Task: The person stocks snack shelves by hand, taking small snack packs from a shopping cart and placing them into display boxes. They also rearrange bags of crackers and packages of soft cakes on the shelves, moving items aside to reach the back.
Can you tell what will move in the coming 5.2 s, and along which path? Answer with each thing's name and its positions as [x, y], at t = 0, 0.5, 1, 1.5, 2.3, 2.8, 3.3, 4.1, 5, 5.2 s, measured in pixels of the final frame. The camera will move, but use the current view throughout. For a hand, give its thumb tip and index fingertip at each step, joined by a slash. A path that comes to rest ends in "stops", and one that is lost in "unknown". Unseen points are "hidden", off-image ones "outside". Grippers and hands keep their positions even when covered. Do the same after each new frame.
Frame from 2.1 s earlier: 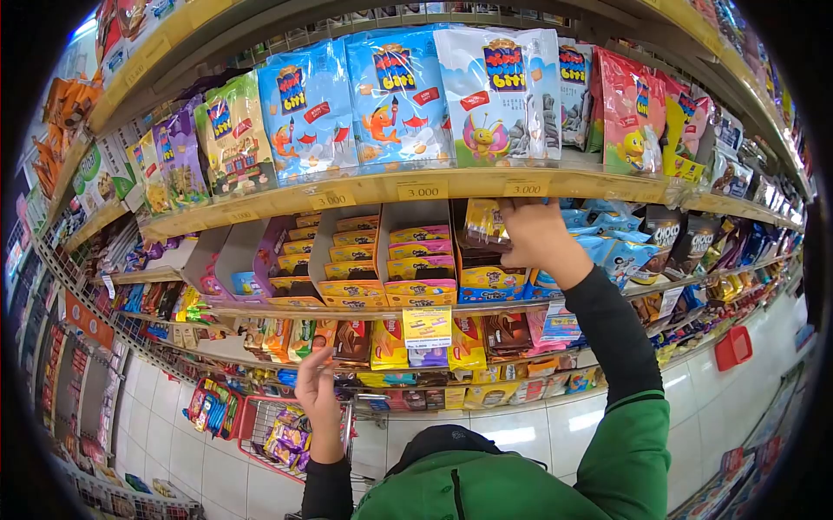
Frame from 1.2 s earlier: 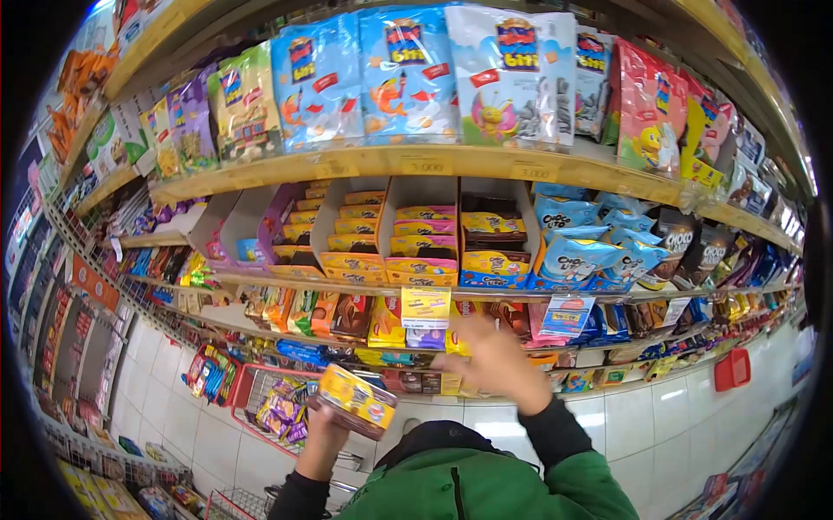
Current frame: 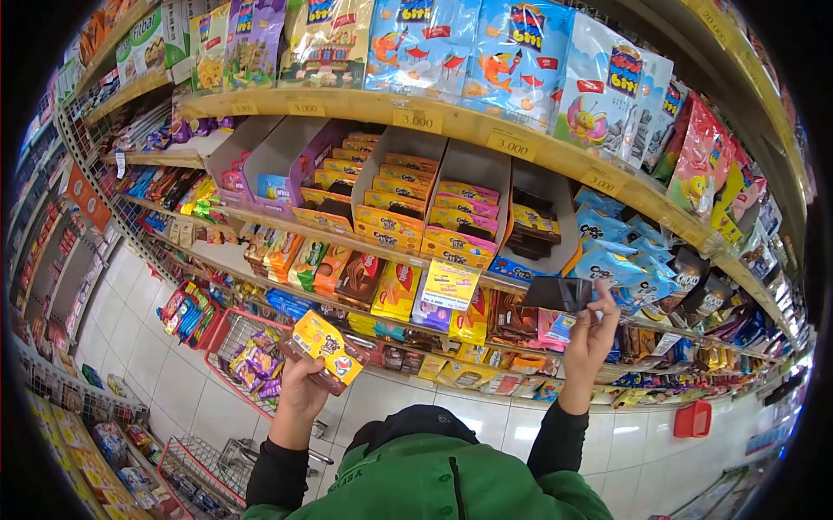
yellow and brown snack pack stack: [324, 351] [344, 363] [371, 399] [400, 398] [355, 386] [337, 395] [359, 414] [381, 433] stops
yellow and brown snack pack bunch: [560, 294] [448, 350] [396, 391] [412, 393] [362, 383] [344, 393] [366, 412] [388, 429] stops
yellow and brown snack packs: [534, 226] [534, 226] [534, 226] [534, 226] [534, 226] [526, 226] [517, 224] [544, 209] [530, 249] [529, 252]
left hand: [323, 363]/[323, 329] [344, 376]/[336, 335] [361, 406]/[361, 349] [403, 407]/[388, 364] [351, 384]/[341, 376] [337, 392]/[310, 380] [360, 413]/[332, 399] [380, 435]/[359, 420] stops
right hand: [585, 310]/[589, 305] [468, 355]/[469, 358] [423, 393]/[428, 390] [439, 412]/[451, 407] [559, 297]/[559, 285] [548, 229]/[544, 210] [545, 248]/[537, 225] [554, 242]/[569, 193] [550, 244]/[540, 236] [546, 254]/[535, 243]

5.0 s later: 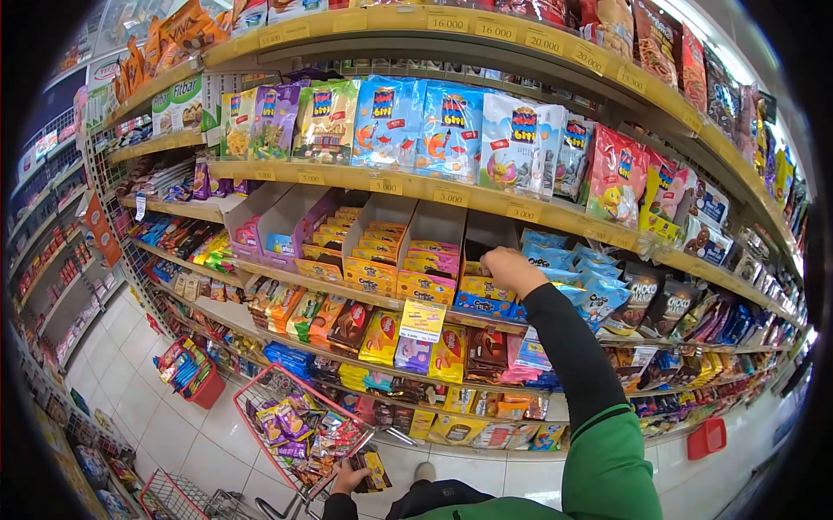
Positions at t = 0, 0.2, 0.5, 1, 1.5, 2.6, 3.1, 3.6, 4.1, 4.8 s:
yellow and brown snack pack stack: [370, 473] [370, 472] [371, 472] [369, 471] [352, 445] [342, 384] [343, 380] [342, 386] [339, 391] [336, 395]
yellow and brown snack pack bunch: [376, 469] [377, 469] [377, 468] [375, 468] [362, 444] [353, 388] [353, 385] [353, 391] [350, 395] [346, 398]
light blue Choco Lito bag: [557, 295] [557, 295] [557, 295] [557, 295] [557, 295] [557, 295] [552, 286] [547, 276] stops
left hand: [369, 472]/[349, 461] [371, 471]/[351, 461] [371, 471]/[352, 460] [370, 469]/[353, 461] [349, 448]/[353, 446] [336, 386]/[342, 384] [335, 381]/[342, 381] [337, 387]/[341, 385] [333, 393]/[339, 392] [329, 400]/[336, 397]
right hand: [498, 274]/[489, 269] [497, 284]/[488, 277] [496, 287]/[484, 279] [490, 263]/[486, 259] [489, 266]/[485, 263] [497, 271]/[497, 257] [565, 270]/[563, 260] [565, 265]/[565, 255] [554, 265]/[557, 251] [495, 282]/[493, 277]

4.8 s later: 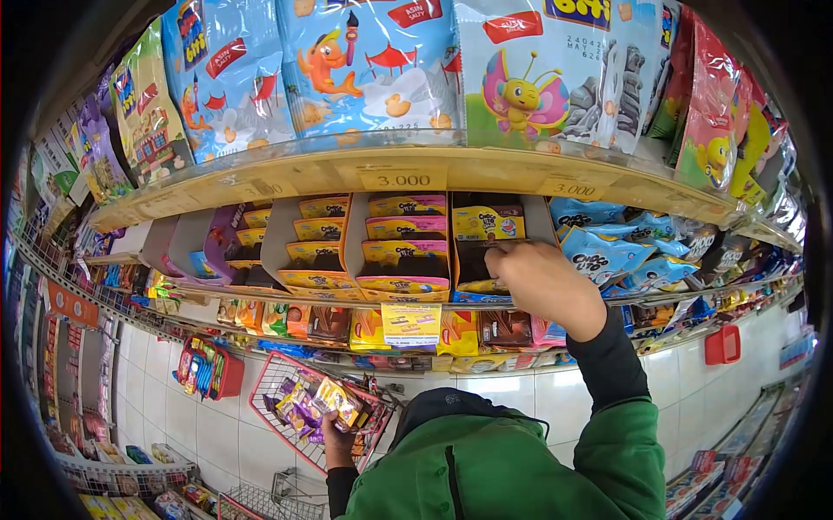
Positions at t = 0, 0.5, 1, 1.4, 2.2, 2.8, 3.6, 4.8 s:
yellow and brown snack packs: [488, 225] [472, 225] [472, 223] [475, 224] [485, 229] [476, 225] [477, 224] [479, 261]
right hand: [511, 276]/[507, 269] [492, 224]/[489, 216] [489, 215]/[485, 204] [494, 222]/[494, 222] [507, 274]/[505, 271] [499, 232]/[496, 213] [492, 224]/[487, 214] [509, 245]/[499, 242]

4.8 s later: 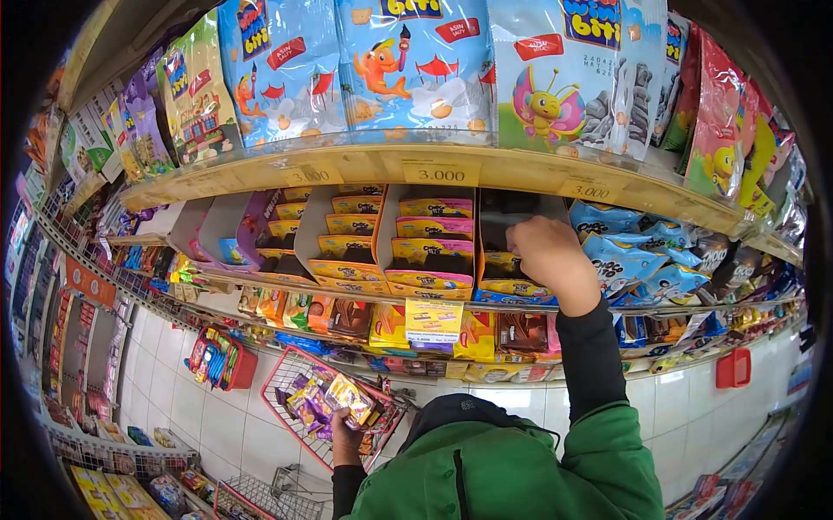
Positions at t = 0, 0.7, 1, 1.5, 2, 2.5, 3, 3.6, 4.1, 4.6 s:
yellow and brown snack pack stack: [350, 400] [360, 408] [363, 411] [370, 414] [369, 412] [373, 399] [347, 389] [336, 392] [340, 391] [351, 387]
yellow and brown snack pack bunch: [362, 399] [370, 403] [375, 406] [380, 407] [381, 396] [388, 385] [361, 375] [350, 381] [357, 380] [368, 376]
left hand: [345, 408]/[352, 398] [354, 419]/[360, 406] [359, 423]/[364, 413] [367, 423]/[372, 411] [367, 426]/[369, 401] [369, 413]/[373, 388] [338, 396]/[344, 376] [327, 400]/[336, 380] [334, 400]/[342, 380] [343, 396]/[350, 373]
right hand: [531, 248]/[521, 245] [531, 245]/[521, 239] [524, 241]/[512, 231] [524, 249]/[520, 250] [527, 245]/[525, 246] [532, 178]/[523, 163] [502, 134]/[502, 121] [507, 185]/[500, 159] [524, 212]/[516, 206] [527, 226]/[522, 222]

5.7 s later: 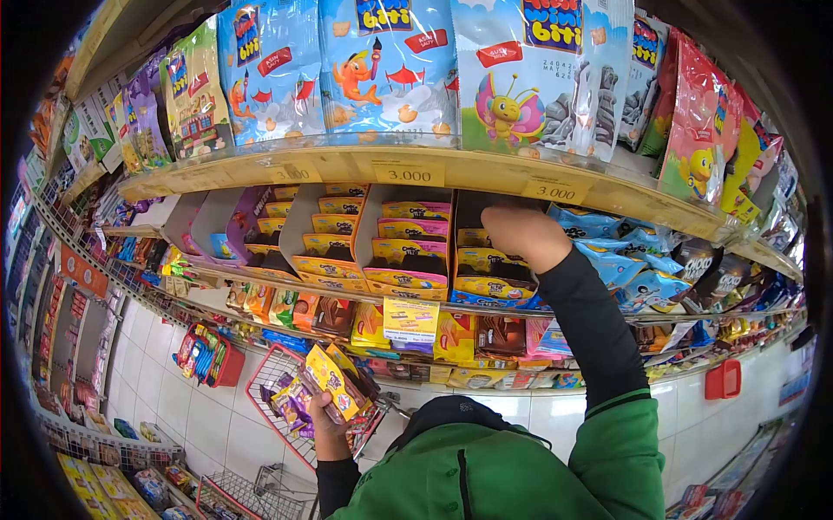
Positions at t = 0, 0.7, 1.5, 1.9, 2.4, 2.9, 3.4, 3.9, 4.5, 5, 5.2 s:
yellow and brown snack pack stack: [332, 383] [356, 377] [379, 384] [334, 376] [280, 342] [270, 344] [263, 358] [263, 355] [267, 358] [280, 357] [288, 355]
yellow and brown snack pack bunch: [349, 372] [370, 370] [409, 375] [458, 352] [511, 222] [491, 219] [480, 217] [480, 227] stops
left hand: [326, 393]/[334, 370] [352, 391]/[351, 366] [398, 386]/[364, 357] [322, 369]/[313, 360] [263, 335]/[284, 334] [252, 335]/[268, 324] [245, 351]/[257, 335] [245, 347]/[260, 334] [248, 350]/[264, 338] [263, 350]/[278, 341] [266, 347]/[286, 334]
right hand: [502, 228]/[499, 226] [498, 252]/[483, 243] [429, 379]/[437, 371] [489, 371]/[501, 361] [548, 260]/[559, 254] [500, 153]/[507, 146] [490, 172]/[490, 157] [504, 209]/[503, 201] [504, 204]/[504, 199] [510, 211]/[506, 202] [509, 221]/[497, 210]

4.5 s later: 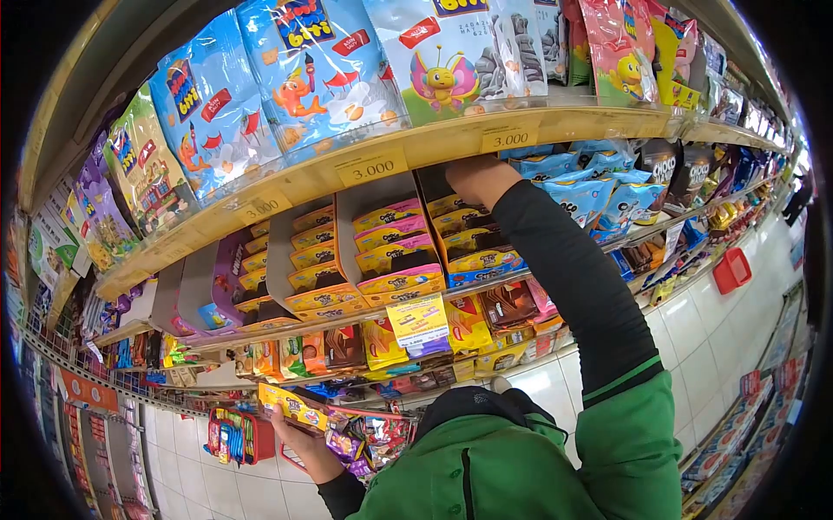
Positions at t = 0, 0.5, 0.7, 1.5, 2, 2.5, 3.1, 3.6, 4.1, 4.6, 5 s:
yellow and brown snack pack stack: [294, 408] [306, 402] [313, 397] [411, 364] [414, 375] [450, 370] [454, 179] hidden hidden hidden hidden
left hand: [273, 406]/[284, 390] [287, 401]/[299, 387] [289, 396]/[304, 377] [394, 363]/[382, 338] [406, 360]/[390, 351] [418, 375]/[396, 341] [346, 391]/[329, 371] [336, 400]/[322, 381] [330, 400]/[318, 384] [333, 402]/[322, 386] [334, 405]/[324, 389]
right hand: [465, 180]/[463, 175] [472, 183]/[466, 177] [476, 188]/[460, 183] [433, 364]/[429, 349] [435, 375]/[429, 352] [470, 371]/[465, 337] [487, 186]/[482, 152] [437, 137]/[440, 120] [438, 156]/[438, 142] [441, 152]/[436, 141] [444, 158]/[438, 144]

